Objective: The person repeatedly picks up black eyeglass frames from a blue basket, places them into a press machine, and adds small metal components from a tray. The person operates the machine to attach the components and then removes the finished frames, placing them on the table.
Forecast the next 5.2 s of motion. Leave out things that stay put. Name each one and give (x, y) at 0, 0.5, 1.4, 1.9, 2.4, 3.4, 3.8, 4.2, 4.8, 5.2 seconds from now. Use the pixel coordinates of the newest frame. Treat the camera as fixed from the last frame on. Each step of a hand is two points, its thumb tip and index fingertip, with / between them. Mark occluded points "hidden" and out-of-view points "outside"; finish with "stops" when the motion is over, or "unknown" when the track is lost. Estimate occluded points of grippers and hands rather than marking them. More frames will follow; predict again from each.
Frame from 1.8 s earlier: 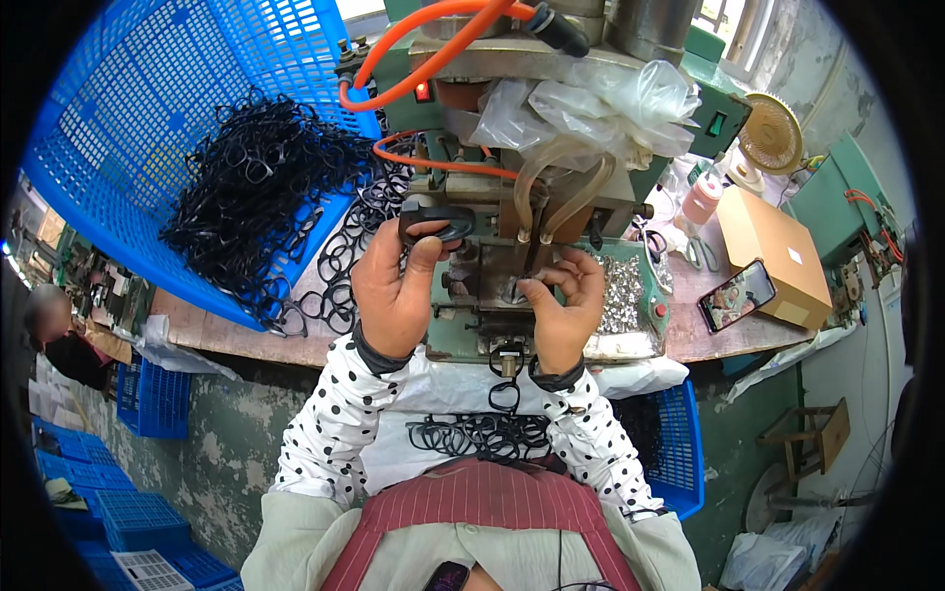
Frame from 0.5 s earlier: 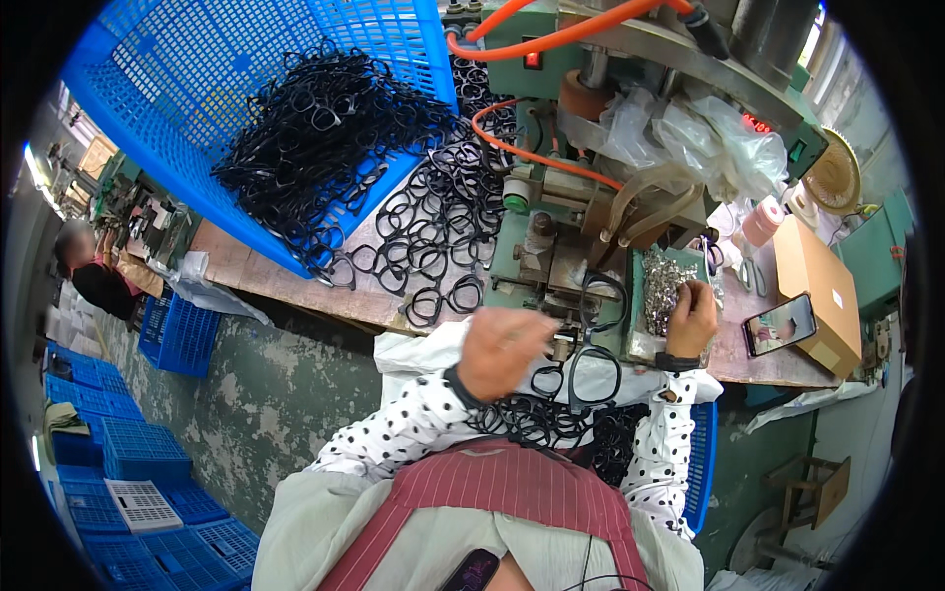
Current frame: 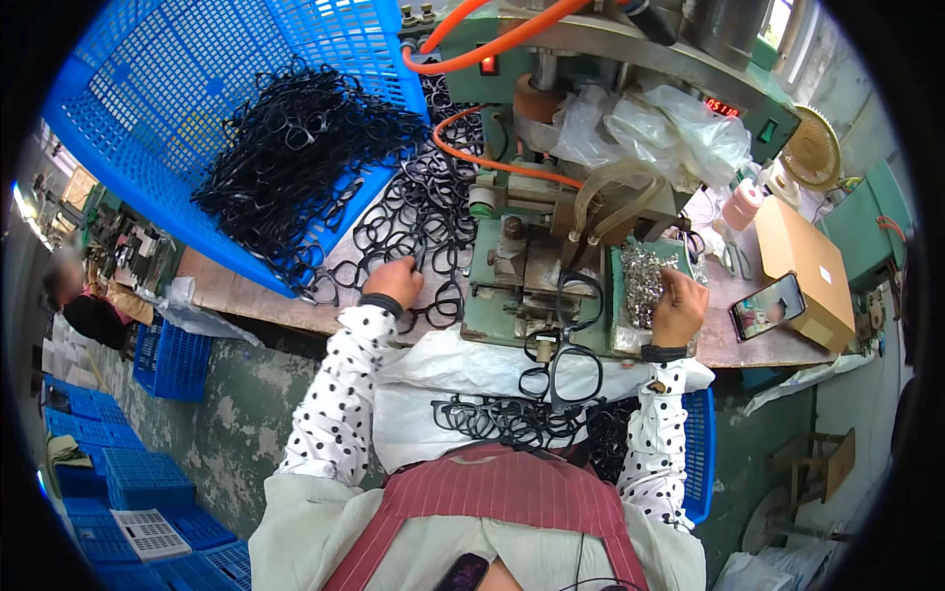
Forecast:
black eyeglass frame: hidden (547, 282) (575, 342) (572, 340) (572, 340) hidden hidden hidden hidden hidden
black eyeglass frame: hidden hidden hidden hidden hidden (535, 323) (482, 184) (583, 339) stops
left hand: (416, 275)/(408, 271) (565, 339)/(583, 317) (572, 357)/(601, 337) (542, 349)/(560, 332) (437, 277)/(447, 267) (541, 325)/(550, 290) (481, 210)/(490, 191) (568, 349)/(602, 338) (522, 351)/(539, 330) (369, 345)/(376, 337)
right hand: (670, 280)/(668, 272) (606, 279)/(609, 264) (666, 291)/(682, 279) (672, 290)/(675, 289) (671, 291)/(671, 282) (576, 272)/(597, 256) (575, 261)/(599, 243) (670, 278)/(682, 271) (659, 300)/(665, 300) (672, 302)/(674, 299)

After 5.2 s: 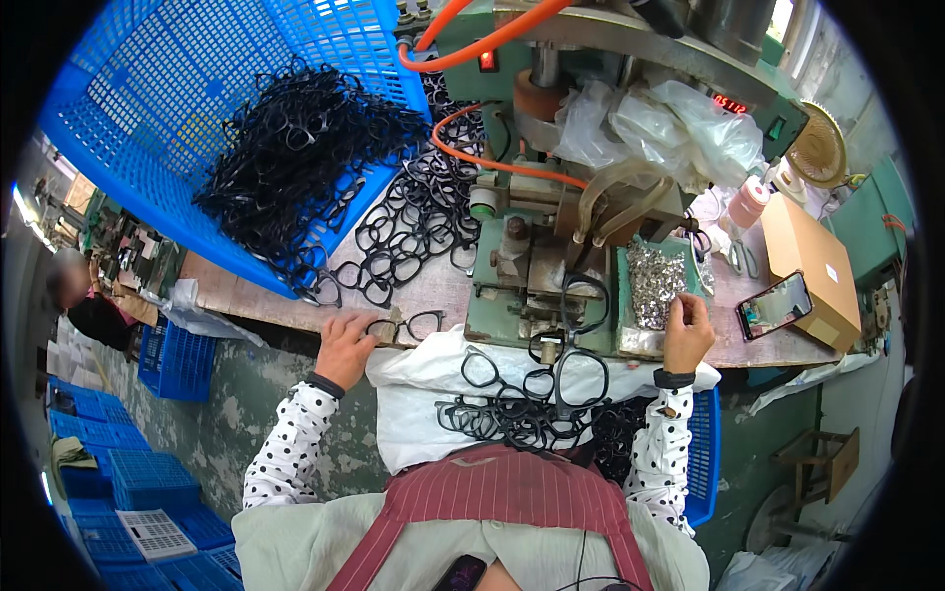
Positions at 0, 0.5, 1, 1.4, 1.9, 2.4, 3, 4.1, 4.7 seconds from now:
black eyeglass frame: (405, 327) (431, 272) (475, 265) (506, 230) (578, 339) (582, 342) (582, 342) hidden hidden
black eyeglass frame: hidden hidden hidden hidden hidden hidden (407, 263) (514, 361) (577, 337)
left hand: (371, 346)/(378, 338) (445, 276)/(441, 273) (461, 257)/(461, 241) (510, 255)/(521, 230) (564, 353)/(601, 342) (476, 288)/(480, 268) (409, 285)/(419, 268) (528, 337)/(550, 310) (570, 352)/(603, 338)
right hand: (676, 300)/(678, 296) (629, 272)/(634, 261) (575, 266)/(604, 242) (579, 263)/(612, 242) (658, 292)/(671, 280) (675, 287)/(679, 286) (670, 285)/(672, 278) (595, 264)/(624, 231) (659, 295)/(665, 290)

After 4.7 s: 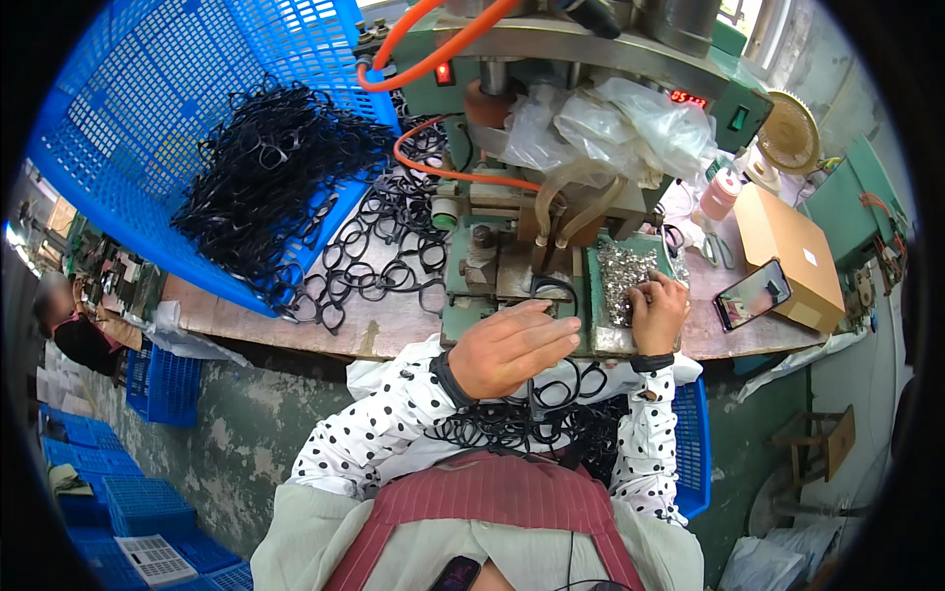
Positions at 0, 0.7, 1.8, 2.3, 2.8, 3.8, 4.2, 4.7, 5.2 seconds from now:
black eyeglass frame: hidden (387, 276) (522, 368) (553, 343) (558, 348) (558, 348) hidden hidden hidden
black eyeglass frame: hidden hidden hidden hidden hidden (526, 295) (545, 361) (555, 345) (556, 347)
left hand: (544, 355)/(575, 339) (390, 286)/(388, 274) (531, 355)/(549, 335) (549, 365)/(572, 340) (432, 305)/(432, 292) (541, 350)/(571, 330) (538, 376)/(567, 361) (541, 365)/(579, 351) (442, 237)/(443, 215)
right hand: (634, 293)/(640, 288) (650, 284)/(653, 278) (548, 269)/(585, 231) (624, 291)/(634, 282) (646, 278)/(651, 272) (564, 287)/(574, 259) (543, 267)/(579, 231) (647, 300)/(661, 288) (642, 291)/(645, 286)

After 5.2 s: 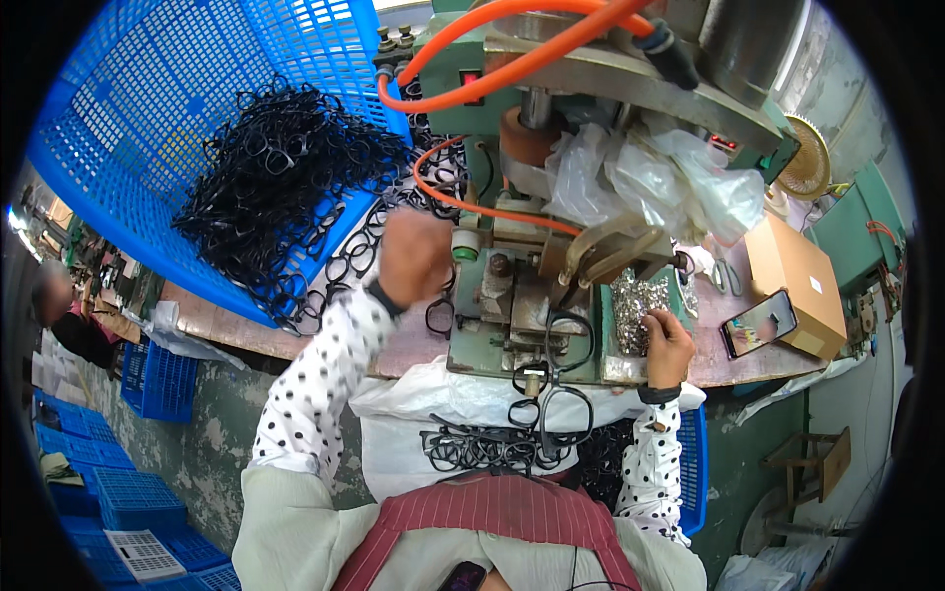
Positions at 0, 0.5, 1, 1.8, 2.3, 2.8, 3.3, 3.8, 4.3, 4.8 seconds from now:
black eyeglass frame: hidden hidden (360, 288) (456, 216) (563, 372) (566, 371) (563, 375) (563, 375) (563, 375) hidden
black eyeglass frame: hidden hidden hidden hidden hidden hidden hidden (411, 278) (540, 325) (566, 377)
left hand: (450, 259)/(453, 236) (435, 236)/(452, 227) (358, 269)/(382, 273) (454, 241)/(463, 225) (552, 393)/(583, 380) (553, 390)/(589, 377) (420, 307)/(424, 303) (407, 287)/(403, 281) (553, 387)/(583, 374) (552, 394)/(591, 384)
right hand: (650, 317)/(653, 311) (651, 322)/(654, 315) (614, 314)/(615, 302) (556, 299)/(592, 270) (638, 284)/(654, 273) (646, 307)/(651, 304) (652, 305)/(658, 300) (629, 297)/(634, 286) (568, 314)/(594, 277) (642, 286)/(662, 269)

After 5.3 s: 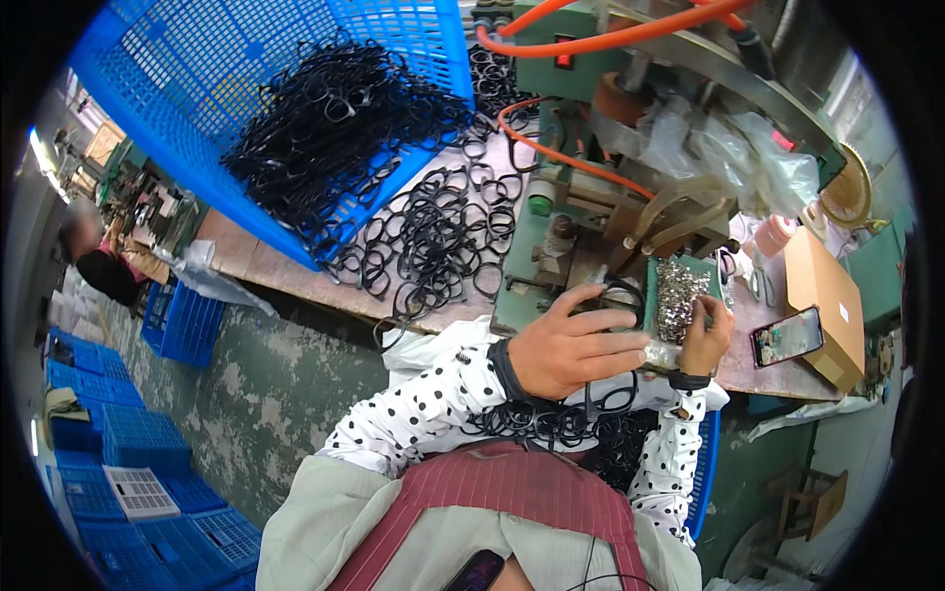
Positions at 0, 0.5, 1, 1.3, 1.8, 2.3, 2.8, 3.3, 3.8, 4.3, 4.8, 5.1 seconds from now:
black eyeglass frame: (397, 322) (395, 322) (403, 277) (430, 233) (580, 352) (620, 345) (620, 351) (620, 351) (620, 351) hidden hidden hidden
black eyeglass frame: hidden hidden hidden hidden hidden hidden hidden (482, 197) (600, 295) (610, 363) (612, 347) (611, 346)
left hand: (596, 361)/(640, 353) (413, 348)/(413, 361) (399, 271)/(399, 281) (439, 236)/(428, 236) (569, 337)/(594, 317) (598, 364)/(630, 350) (512, 244)/(517, 235) (465, 191)/(467, 188) (602, 355)/(636, 338) (601, 377)/(632, 367) (599, 363)/(635, 351) (566, 360)/(580, 338)
right hand: (698, 302)/(701, 301) (697, 304)/(700, 297) (676, 291)/(678, 282) (644, 293)/(646, 280) (613, 273)/(652, 244) (676, 309)/(685, 303) (695, 307)/(698, 300) (691, 306)/(692, 301) (630, 294)/(637, 270) (624, 274)/(658, 246) (685, 320)/(692, 318) (696, 308)/(699, 307)

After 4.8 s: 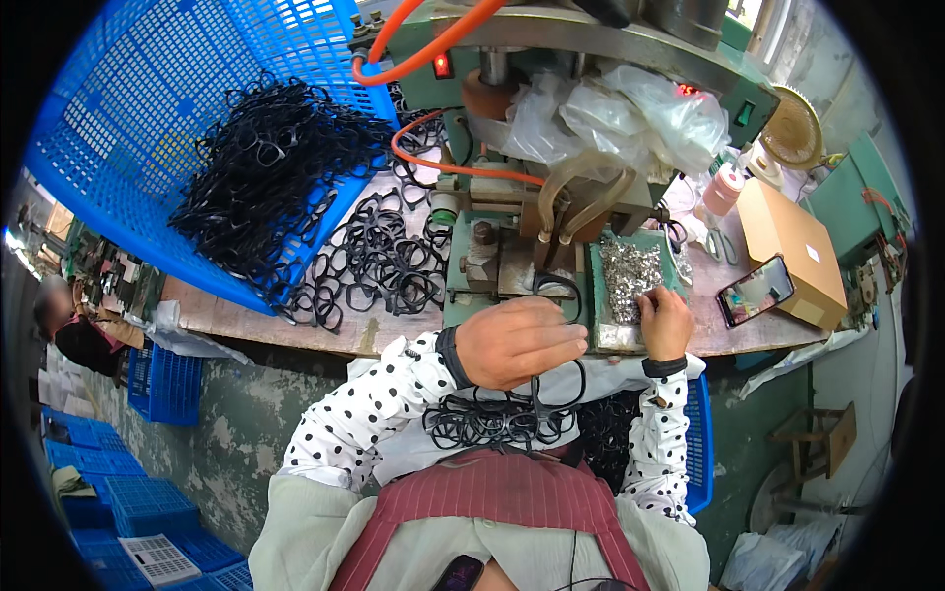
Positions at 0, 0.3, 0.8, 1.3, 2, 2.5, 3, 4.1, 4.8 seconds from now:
black eyeglass frame: hidden hidden (398, 276) (470, 297) (451, 197) (508, 357) (554, 342) stops
black eyeglass frame: hidden hidden hidden hidden hidden hidden hidden (370, 226) (456, 182)
left hand: (549, 360)/(581, 342) (515, 363)/(520, 340) (398, 257)/(388, 273) (453, 280)/(456, 264) (441, 210)/(452, 192) (513, 328)/(534, 308) (540, 357)/(576, 339) (362, 232)/(360, 224) (453, 206)/(449, 186)
right hand: (642, 296)/(650, 293) (651, 282)/(654, 281) (657, 285)/(658, 279) (633, 276)/(632, 267) (551, 271)/(576, 252) (545, 264)/(577, 239) (627, 283)/(635, 278) (640, 272)/(641, 264) (554, 274)/(585, 242)

